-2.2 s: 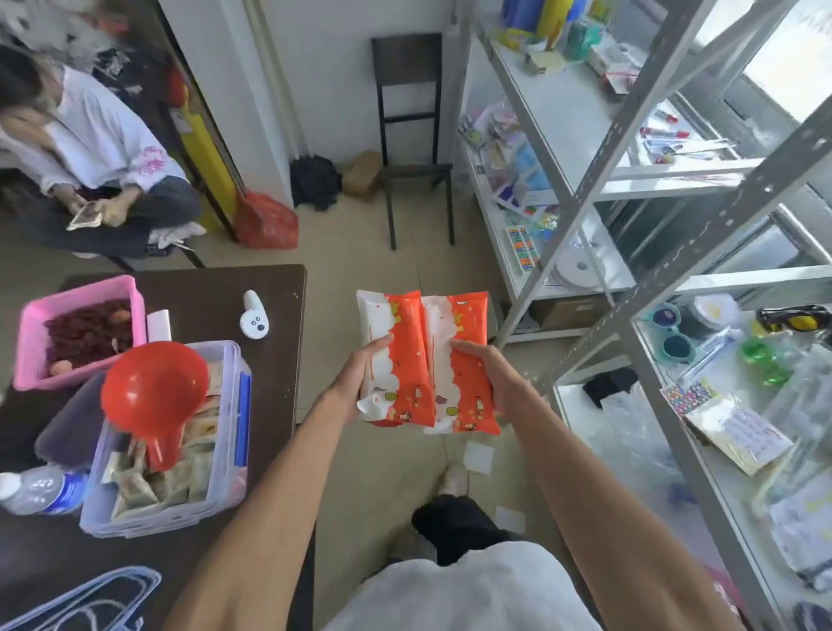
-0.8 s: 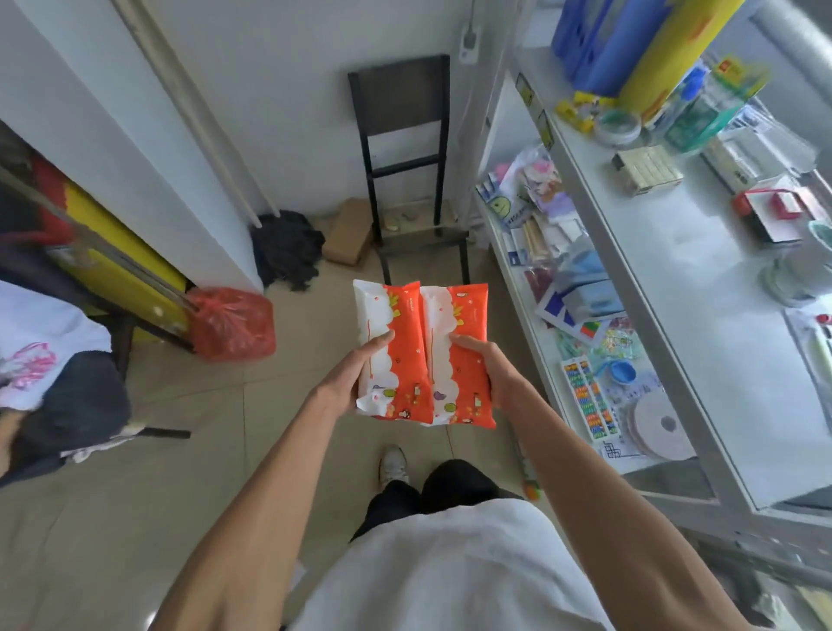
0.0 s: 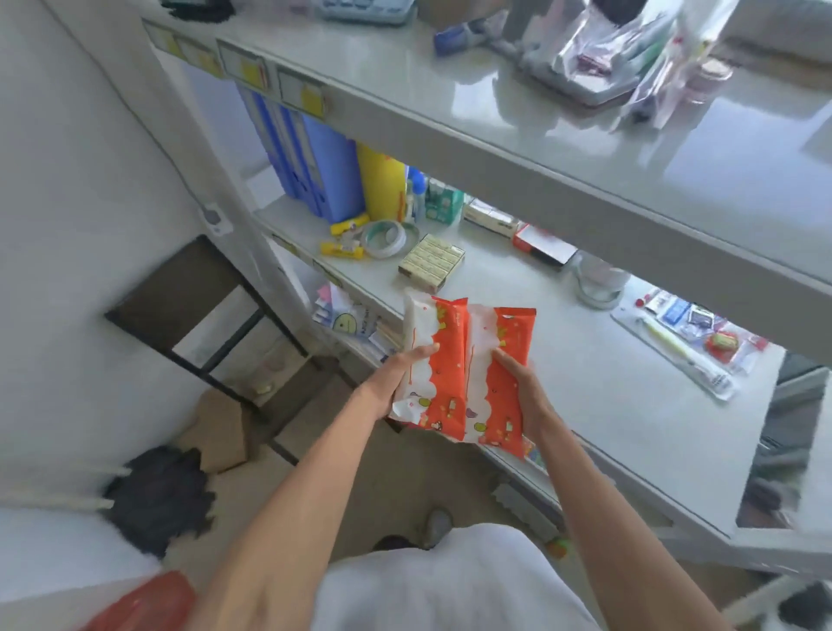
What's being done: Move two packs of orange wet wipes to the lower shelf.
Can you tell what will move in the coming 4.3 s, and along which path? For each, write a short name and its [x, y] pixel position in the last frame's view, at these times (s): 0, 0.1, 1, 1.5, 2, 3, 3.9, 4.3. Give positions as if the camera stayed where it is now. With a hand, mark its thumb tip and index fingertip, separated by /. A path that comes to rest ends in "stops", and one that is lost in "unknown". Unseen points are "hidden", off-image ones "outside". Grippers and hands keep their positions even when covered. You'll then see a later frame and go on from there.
orange and white wet wipes pack: [433, 364] [455, 348] [495, 318] [505, 316] stops
orange and white wet wipes pack: [498, 377] [519, 365] [546, 354] [548, 345] stops
left hand: [439, 349]/[445, 351] [465, 332]/[465, 334] [511, 294]/[499, 302] [607, 424]/[613, 432] outside outside outside unknown
right hand: [490, 351]/[484, 355] [514, 332]/[510, 344] [569, 326]/[579, 351] [643, 462]/[627, 467] outside outside unknown

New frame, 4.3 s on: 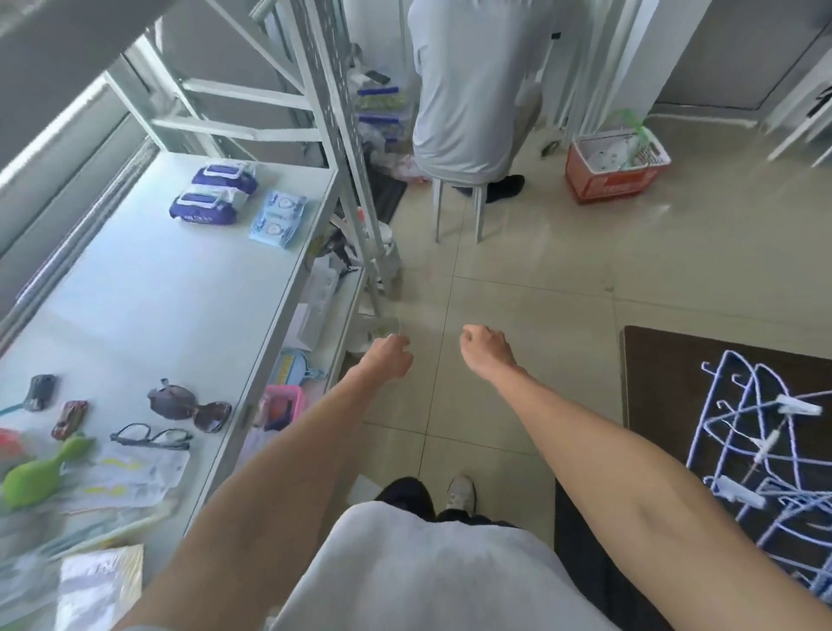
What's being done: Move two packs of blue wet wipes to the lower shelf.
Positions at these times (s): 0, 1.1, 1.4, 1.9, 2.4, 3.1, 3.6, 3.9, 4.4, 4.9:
small light blue wet wipes pack: [273, 229] [273, 229] [273, 229] [273, 232] [261, 232] [326, 431] outside outside outside outside
small light blue wet wipes pack: [283, 207] [283, 207] [283, 207] [283, 206] [264, 209] [303, 418] outside outside outside outside
left hand: [406, 354]/[404, 346] [294, 230]/[301, 227] [254, 225]/[253, 247] [263, 219]/[254, 238] [233, 222]/[249, 225] [286, 465]/[290, 442] outside outside outside outside
right hand: [471, 337]/[467, 349] [323, 189]/[326, 200] [295, 185]/[298, 193] [265, 208]/[280, 202] [244, 207]/[257, 209] [275, 434]/[286, 424] outside outside outside outside

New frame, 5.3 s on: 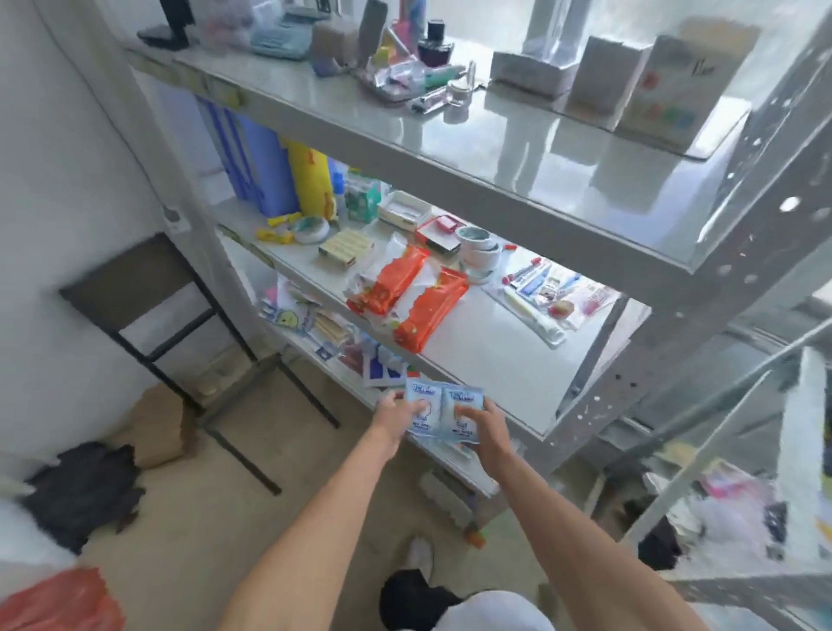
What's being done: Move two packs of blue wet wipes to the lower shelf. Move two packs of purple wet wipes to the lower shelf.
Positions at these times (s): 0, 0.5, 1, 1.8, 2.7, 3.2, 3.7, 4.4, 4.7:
small light blue wet wipes pack: [422, 407] [472, 343] [460, 329] stops
small light blue wet wipes pack: [462, 412] [498, 362] [484, 348] stops
left hand: [425, 409]/[417, 400] [463, 336]/[465, 337] [449, 340]/[474, 316] [463, 379]/[480, 378] outside outside outside outside outside
right hand: [454, 416]/[455, 401] [497, 357]/[498, 361] [485, 339]/[500, 355] [498, 394]/[510, 390] outside outside unknown

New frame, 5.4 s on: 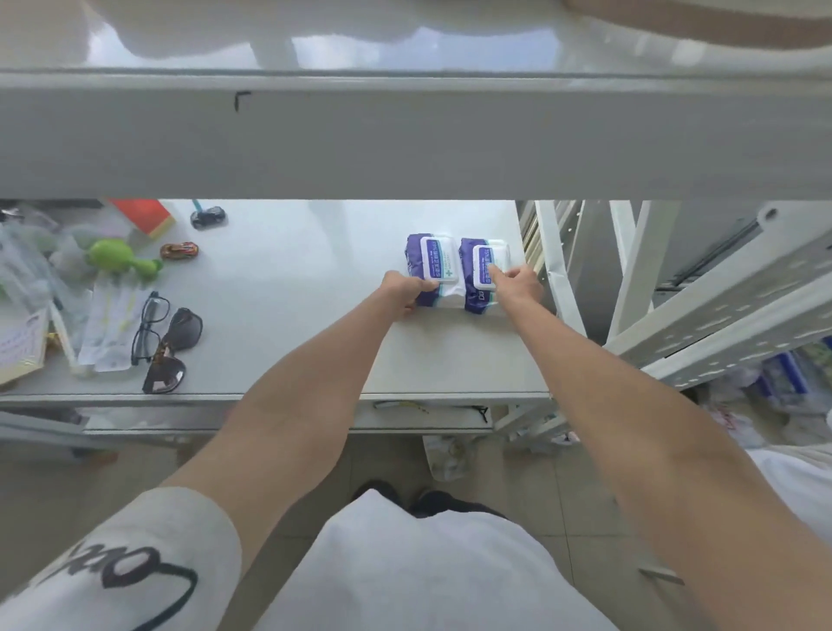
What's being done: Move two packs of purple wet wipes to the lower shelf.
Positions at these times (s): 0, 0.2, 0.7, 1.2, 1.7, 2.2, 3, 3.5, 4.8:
purple and white wet wipes pack: [434, 269] [417, 284] [296, 388] outside outside outside outside outside outside
purple and white wet wipes pack: [484, 273] [475, 285] [361, 366] [73, 531] outside outside outside outside outside
left hand: [443, 284]/[420, 286] [425, 300]/[407, 305] [300, 418]/[311, 395] outside/[22, 604] outside outside outside outside outside
right hand: [493, 266]/[508, 277] [459, 287]/[491, 296] [344, 389]/[340, 380] [27, 596]/[54, 554] outside outside outside outside outside

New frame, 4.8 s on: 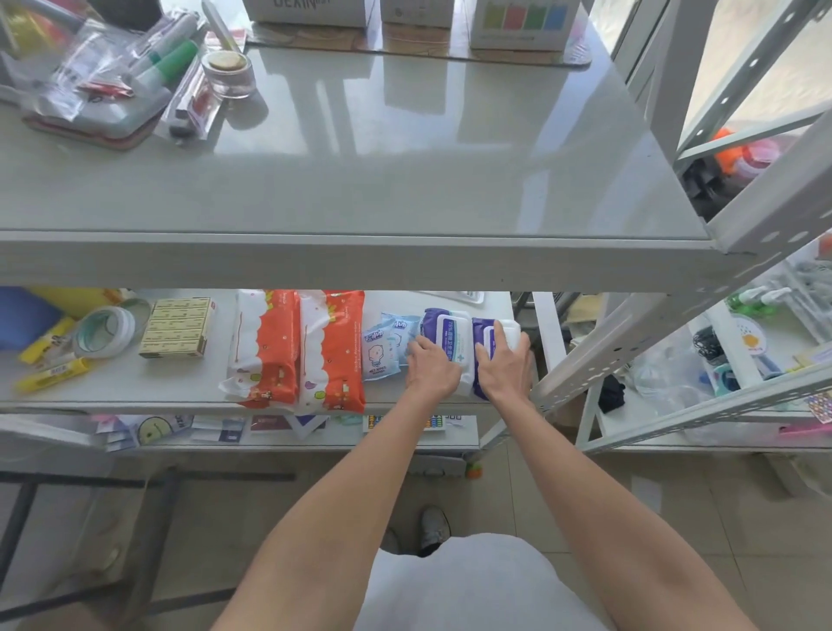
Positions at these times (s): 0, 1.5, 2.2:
purple and white wet wipes pack: [446, 343] [430, 350] [430, 350]
purple and white wet wipes pack: [494, 351] [490, 351] [471, 351]
left hand: [455, 366]/[418, 342] [410, 354]/[401, 311] [400, 351]/[392, 315]
right hand: [480, 344]/[500, 325] [457, 355]/[479, 331] [439, 357]/[460, 334]

